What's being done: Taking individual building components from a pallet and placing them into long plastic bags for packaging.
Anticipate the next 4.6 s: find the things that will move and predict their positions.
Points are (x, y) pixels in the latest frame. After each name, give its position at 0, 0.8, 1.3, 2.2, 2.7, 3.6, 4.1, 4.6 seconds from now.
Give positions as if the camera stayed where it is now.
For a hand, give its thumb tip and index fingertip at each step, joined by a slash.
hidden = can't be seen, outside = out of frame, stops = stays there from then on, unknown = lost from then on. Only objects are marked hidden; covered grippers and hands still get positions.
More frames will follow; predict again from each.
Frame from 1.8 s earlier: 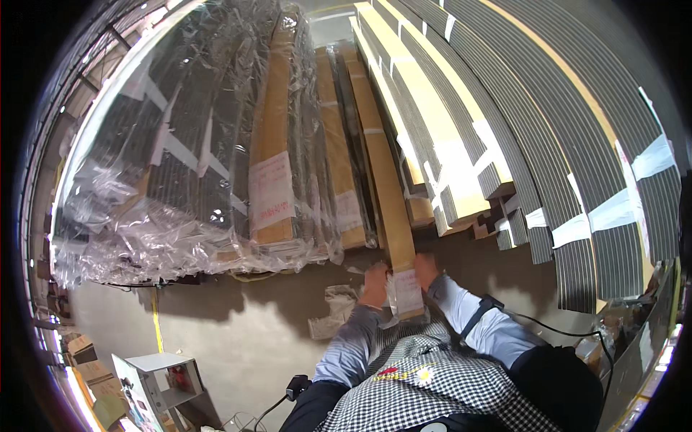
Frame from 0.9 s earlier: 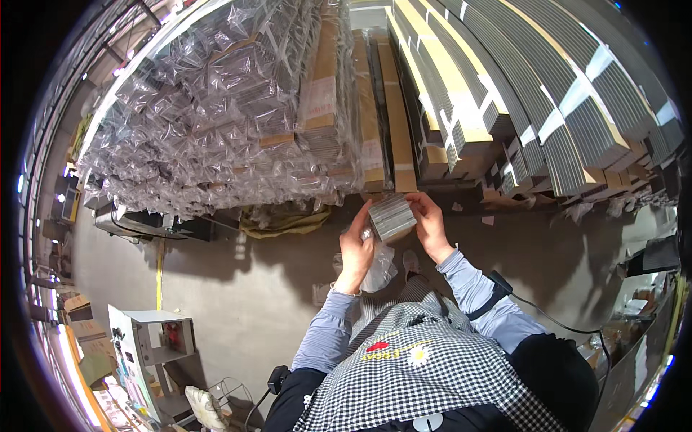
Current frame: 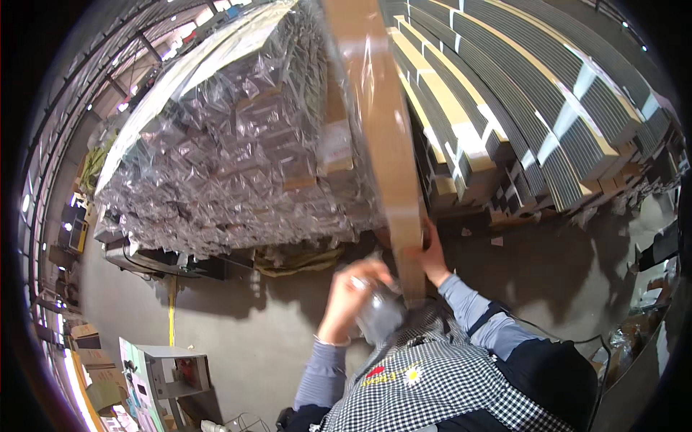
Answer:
long bundle of brown strips: (387, 151) (361, 130) (372, 151) stops
long bundle of brown strips: (400, 146) (400, 146) (409, 164) (412, 198) (412, 198) (415, 199) (414, 185) (431, 186)
bunch of long clear plastic bags: (378, 311) (357, 265) (365, 263) (402, 310) (419, 312) (389, 279) (386, 282) (370, 289)
left hand: (378, 283)/(383, 274) (387, 253)/(390, 236) (345, 242)/(343, 228) (400, 291)/(401, 294) (410, 304)/(409, 304) (418, 260)/(419, 257) (415, 245)/(417, 239) (404, 267)/(400, 243)
right hand: (407, 248)/(422, 218) (378, 129)/(376, 134) (414, 222)/(416, 204) (432, 273)/(430, 288) (444, 301)/(443, 299) (451, 252)/(448, 251) (442, 232)/(436, 230) (437, 243)/(434, 240)

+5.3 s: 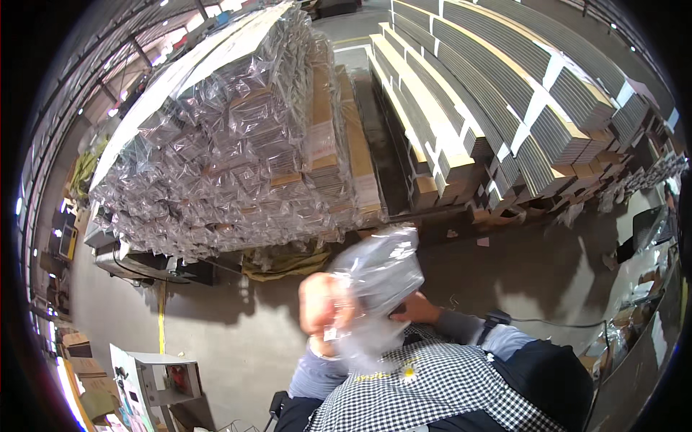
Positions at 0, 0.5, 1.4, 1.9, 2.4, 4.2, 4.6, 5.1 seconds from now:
long bundle of brown strips: (381, 275) (375, 126) (353, 141) (358, 135) stops
long bundle of brown strips: hidden hidden hidden (566, 55) (659, 192) (612, 171) (573, 149) (568, 145)
bunch of long clear plastic bags: (362, 324) (340, 283) (378, 269) (410, 321) (508, 343) (598, 287) (546, 310) (502, 322)
left hand: (350, 295)/(351, 300) (383, 310)/(396, 306) (376, 254)/(380, 233) (384, 274)/(389, 255) (496, 268)/(502, 234) (631, 206)/(626, 206) (581, 244)/(569, 264) (523, 272)/(522, 242)
right hand: (393, 316)/(393, 279) (384, 170)/(392, 152) (367, 119)/(374, 105) (588, 104)/(610, 92) (600, 316)/(626, 288) (650, 189)/(641, 196) (603, 229)/(598, 236) (560, 248)/(550, 239)

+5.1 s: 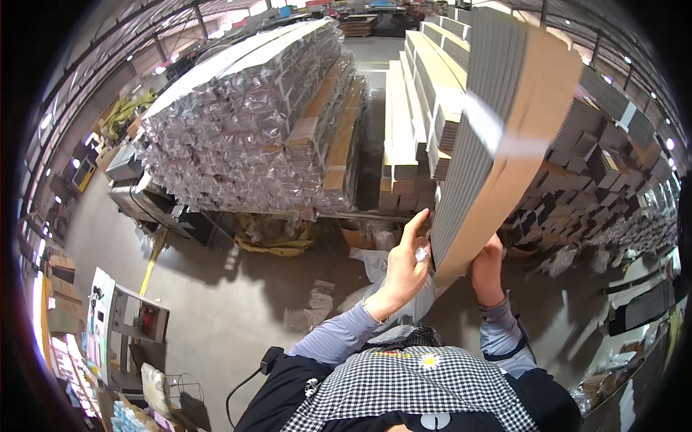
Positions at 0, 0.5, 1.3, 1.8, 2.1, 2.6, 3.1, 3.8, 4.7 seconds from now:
long bundle of brown strips: (497, 151) (384, 259) (351, 219) (365, 117) (372, 162) (362, 158) stops
long bundle of brown strips: hidden (400, 121) (400, 121) (400, 121) (400, 121) (400, 121) (390, 109) (391, 151) (391, 151)
bunch of long clear plastic bags: (395, 286) (356, 284) (262, 265) (276, 226) (276, 220) (296, 213) (298, 244) (324, 260) (371, 256)
left hand: (424, 247)/(421, 216) (363, 264)/(362, 256) (228, 197)/(250, 179) (251, 205)/(254, 202) (260, 197)/(263, 197) (289, 193)/(285, 182) (281, 211)/(282, 199) (327, 232)/(317, 211) (364, 225)/(365, 237)
right hand: (470, 236)/(466, 231) (401, 252)/(399, 252) (347, 295)/(355, 271) (367, 165)/(373, 160) (365, 208)/(373, 195) (366, 167)/(370, 154) (393, 162)/(396, 150) (355, 230)/(358, 223) (408, 230)/(404, 244)

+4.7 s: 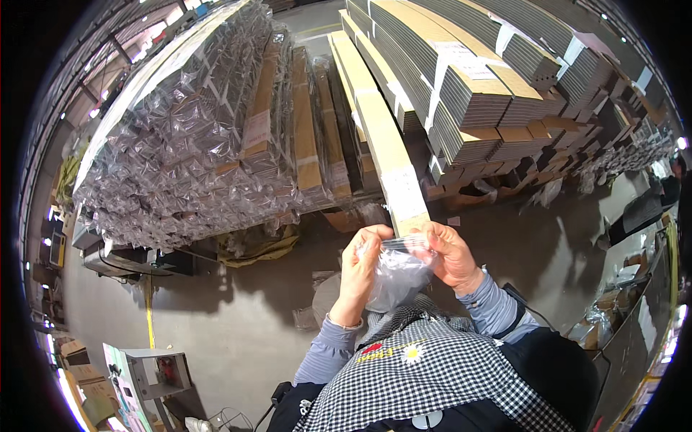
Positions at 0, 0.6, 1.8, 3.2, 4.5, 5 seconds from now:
long bundle of brown strips: (381, 135) (381, 135) (344, 114) (334, 269) (340, 136) (329, 136)
long bundle of brown strips: hidden hidden (371, 103) (371, 103) (371, 103) (357, 89)
bunch of long clear plastic bags: (397, 275) (387, 265) (353, 270) (309, 352) (267, 216) (266, 253)
left hand: (376, 239)/(379, 251) (392, 229)/(393, 231) (376, 245)/(371, 228) (264, 311)/(272, 294) (245, 208)/(244, 201) (237, 226)/(233, 207)
right hand: (434, 235)/(431, 250) (436, 209)/(436, 213) (405, 231)/(402, 225) (367, 304)/(362, 268) (330, 115)/(336, 115) (365, 147)/(374, 127)

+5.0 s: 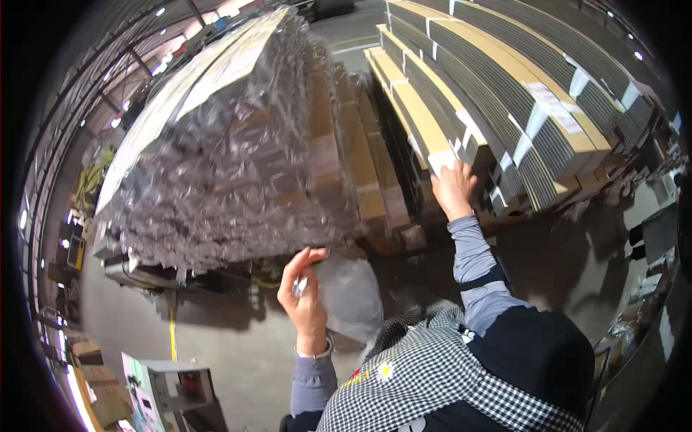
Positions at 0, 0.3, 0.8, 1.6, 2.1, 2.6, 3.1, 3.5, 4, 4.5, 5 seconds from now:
long bundle of brown strips: (418, 113) (430, 145) (449, 160) (449, 160) (453, 156) (438, 161) (400, 142) (420, 208) (426, 264) (376, 269) (386, 138)
bunch of long clear plastic bags: (349, 297) (379, 327) (444, 309) (455, 292) (435, 258) (399, 265) (416, 277) (397, 293) (400, 319) (373, 378) (359, 298)
left hand: (313, 267)/(309, 246) (341, 291)/(330, 269) (429, 275)/(426, 274) (441, 281)/(451, 274) (440, 221)/(440, 221) (433, 235)/(435, 239) (414, 239)/(406, 224) (410, 273)/(403, 249) (411, 277)/(410, 269) (320, 315)/(307, 270) (406, 300)/(416, 297)
right hand: (429, 176)/(437, 155) (449, 227)/(450, 205) (481, 260)/(478, 261) (493, 263)/(493, 263) (482, 217)/(479, 217) (465, 217)/(466, 229) (440, 225)/(433, 220) (441, 253)/(437, 247) (441, 248)/(443, 246) (409, 320)/(409, 288) (382, 126)/(394, 121)

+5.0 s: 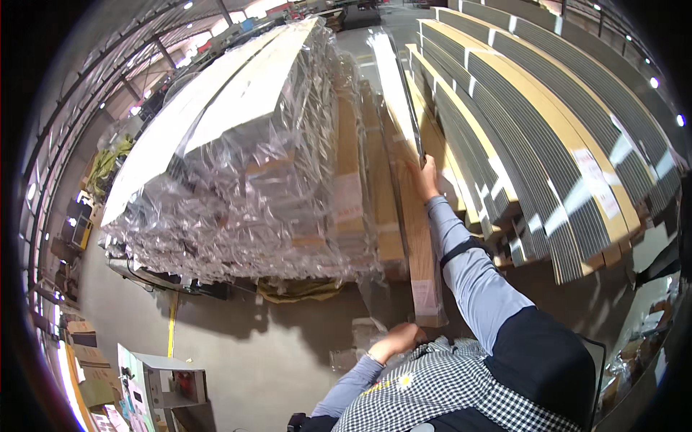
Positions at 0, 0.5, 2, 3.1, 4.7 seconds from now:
long bundle of brown strips: (411, 173) (401, 183) (401, 194) stops
long bundle of brown strips: (449, 173) (449, 173) (441, 171) (454, 202) (459, 187)
bunch of long clear plastic bags: (368, 335) (377, 313) (387, 395) (446, 343) (410, 311)
left hand: (414, 341)/(424, 338) (414, 298)/(419, 284) (353, 365)/(346, 349) (443, 313)/(447, 308) (436, 288)/(432, 269)
right hand: (408, 160)/(420, 154) (397, 161)/(398, 161) (448, 231)/(454, 218) (483, 308)/(484, 307) (464, 266)/(461, 263)

